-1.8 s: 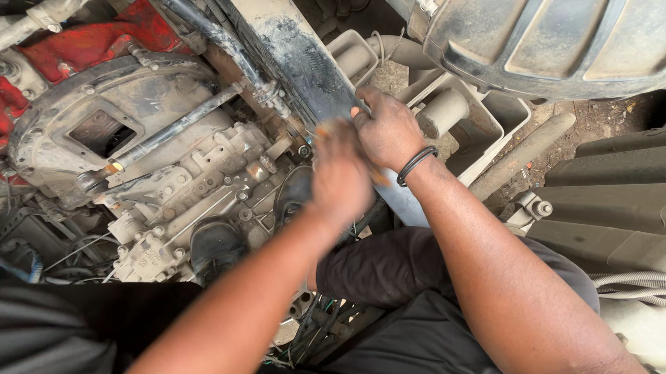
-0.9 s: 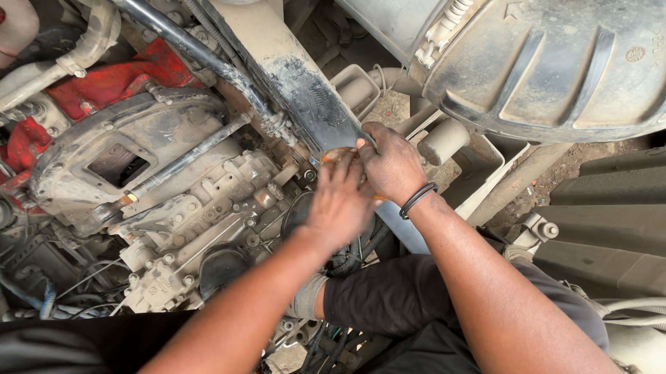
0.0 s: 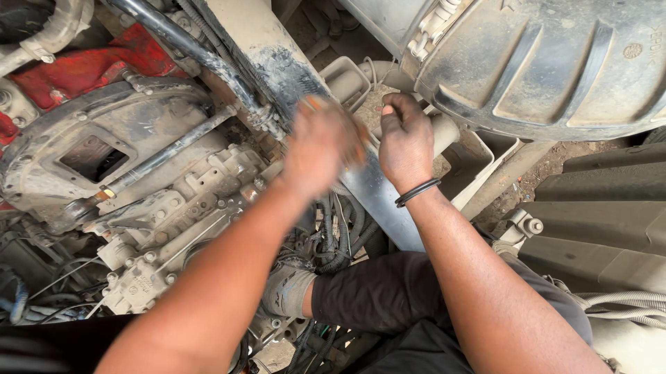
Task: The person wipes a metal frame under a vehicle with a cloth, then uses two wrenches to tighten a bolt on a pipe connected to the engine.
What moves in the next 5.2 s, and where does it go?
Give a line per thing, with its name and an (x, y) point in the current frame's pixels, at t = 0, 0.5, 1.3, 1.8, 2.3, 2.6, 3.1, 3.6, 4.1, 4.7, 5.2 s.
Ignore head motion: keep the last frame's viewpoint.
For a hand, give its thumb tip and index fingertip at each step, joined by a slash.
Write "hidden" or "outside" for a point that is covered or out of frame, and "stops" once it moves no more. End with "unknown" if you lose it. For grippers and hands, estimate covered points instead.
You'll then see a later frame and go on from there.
orange patterned cloth: (338, 127) (366, 186) (365, 202) (311, 120) (371, 203) (310, 105) (386, 210) (342, 155) (338, 154) (343, 106) (338, 147)
left hand: (343, 149)/(354, 137) (387, 222)/(399, 203) (400, 231)/(406, 215) (295, 144)/(315, 112) (370, 222)/(392, 212) (299, 123)/(315, 91) (378, 228)/(398, 222) (348, 189)/(356, 160) (330, 151)/(343, 138) (308, 75)/(330, 57) (305, 138)/(307, 133)
right hand: (387, 107)/(385, 98) (390, 104)/(386, 100) (384, 108)/(382, 107) (381, 111)/(379, 111) (374, 110)/(374, 110) (372, 112)/(373, 114) (368, 116)/(369, 118) (367, 114)/(371, 114) (361, 117)/(368, 119) (361, 121)/(327, 130) (337, 134)/(352, 121)

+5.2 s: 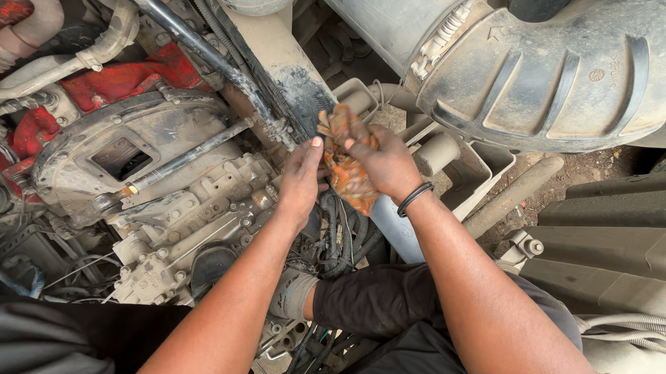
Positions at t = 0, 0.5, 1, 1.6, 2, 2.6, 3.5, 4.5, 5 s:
orange patterned cloth: (348, 158) (353, 172) (334, 177) (355, 173) stops
left hand: (319, 145)/(321, 144) (329, 159)/(327, 163) (307, 185)/(300, 189) (272, 283)/(268, 269) (303, 282)/(286, 268) (306, 283)/(293, 264) (304, 286)/(295, 268) (289, 287)/(290, 276) (291, 286)/(291, 273)
right hand: (348, 144)/(362, 134) (350, 171)/(369, 128) (326, 198)/(340, 148) (358, 242)/(367, 241) (346, 248)/(354, 242) (326, 268)/(337, 257) (323, 278)/(335, 257) stops

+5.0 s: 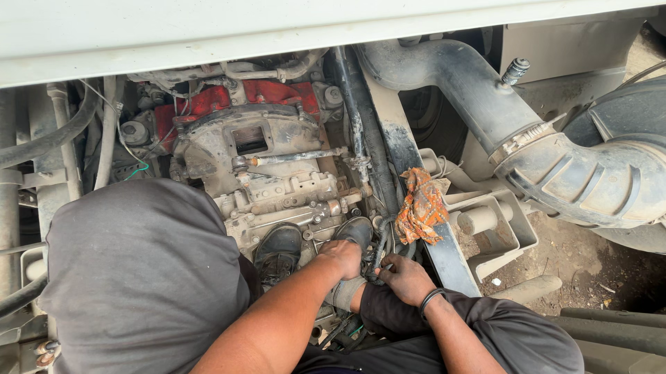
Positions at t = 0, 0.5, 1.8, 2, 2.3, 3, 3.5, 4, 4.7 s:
left hand: (348, 270)/(346, 263) (346, 270)/(346, 262) (348, 269)/(349, 260) (348, 267)/(351, 260) (347, 269)/(348, 261) (381, 268)/(387, 259) (379, 267)/(380, 256) (337, 252)/(343, 228) (397, 250)/(408, 209)
right hand: (376, 272)/(385, 267) (376, 272)/(384, 267) (377, 272)/(384, 267) (377, 272)/(385, 267) (376, 272)/(384, 266) (381, 278)/(385, 267) (378, 281)/(379, 266) (398, 251)/(412, 221) (421, 227)/(420, 225)

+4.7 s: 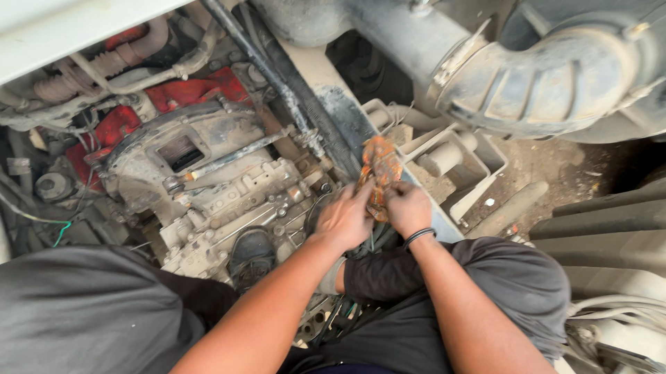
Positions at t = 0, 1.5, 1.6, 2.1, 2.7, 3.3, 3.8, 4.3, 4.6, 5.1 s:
orange patterned cloth: (381, 175) (447, 217) (396, 193) (355, 149) (379, 182) (397, 210) (362, 125) (390, 184) (367, 120) (428, 199)
left hand: (369, 222)/(369, 176) (425, 233)/(424, 223) (394, 212)/(404, 193) (366, 147)/(360, 141) (385, 172)/(374, 169) (433, 234)/(429, 214) (363, 148)/(366, 130) (396, 198)/(395, 186) (368, 148)/(371, 126) (411, 217)/(409, 205)
right hand: (390, 189)/(390, 187) (417, 168)/(419, 162) (417, 167)/(418, 161) (414, 167)/(414, 160) (413, 165)/(410, 162) (411, 166)/(406, 165) (408, 170)/(406, 167) (412, 167)/(409, 166) (414, 169)/(412, 167) (405, 170)/(402, 170)

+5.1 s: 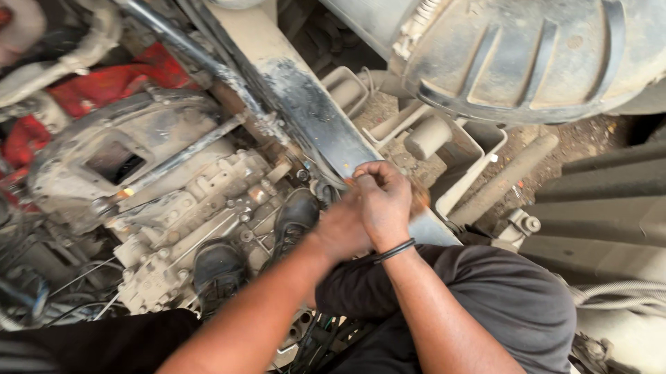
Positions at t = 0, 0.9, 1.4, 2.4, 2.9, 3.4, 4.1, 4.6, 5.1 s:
orange patterned cloth: (401, 197) (348, 128) (346, 118) (333, 88) (350, 139) (340, 104) (344, 100) (358, 135) (358, 135)
left hand: (382, 224)/(380, 207) (348, 152)/(345, 129) (351, 148)/(348, 120) (337, 118)/(336, 80) (343, 191)/(354, 141) (347, 136)/(343, 100) (351, 132)/(346, 101) (356, 183)/(364, 137) (354, 187)/(365, 137)
right hand: (361, 174)/(357, 174) (358, 174)/(354, 174) (354, 172)/(350, 177) (352, 173)/(347, 175) (349, 176)/(346, 180) (349, 178)/(345, 179) (349, 177)/(344, 177) (354, 175)/(351, 173) (345, 183)/(349, 168)

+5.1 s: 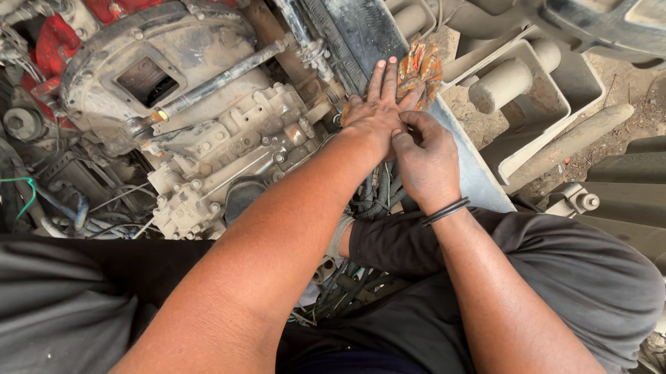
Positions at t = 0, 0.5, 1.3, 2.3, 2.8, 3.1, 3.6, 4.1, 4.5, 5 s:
orange patterned cloth: (416, 78) (417, 76) (418, 73) (420, 72) (419, 72) (419, 72) (419, 71) (420, 71) (404, 86) (275, 172)
left hand: (402, 141)/(423, 81) (407, 143)/(423, 82) (409, 139)/(423, 83) (409, 139)/(424, 82) (411, 140)/(425, 81) (410, 143)/(423, 83) (412, 137)/(423, 81) (412, 140)/(424, 82) (380, 145)/(408, 93) (295, 208)/(283, 176)
right hand: (399, 134)/(404, 116) (397, 134)/(404, 116) (396, 133)/(402, 114) (394, 135)/(401, 114) (395, 134)/(402, 114) (394, 134)/(402, 113) (394, 134)/(402, 113) (394, 134)/(401, 114) (392, 128)/(393, 122) (374, 163)/(378, 161)

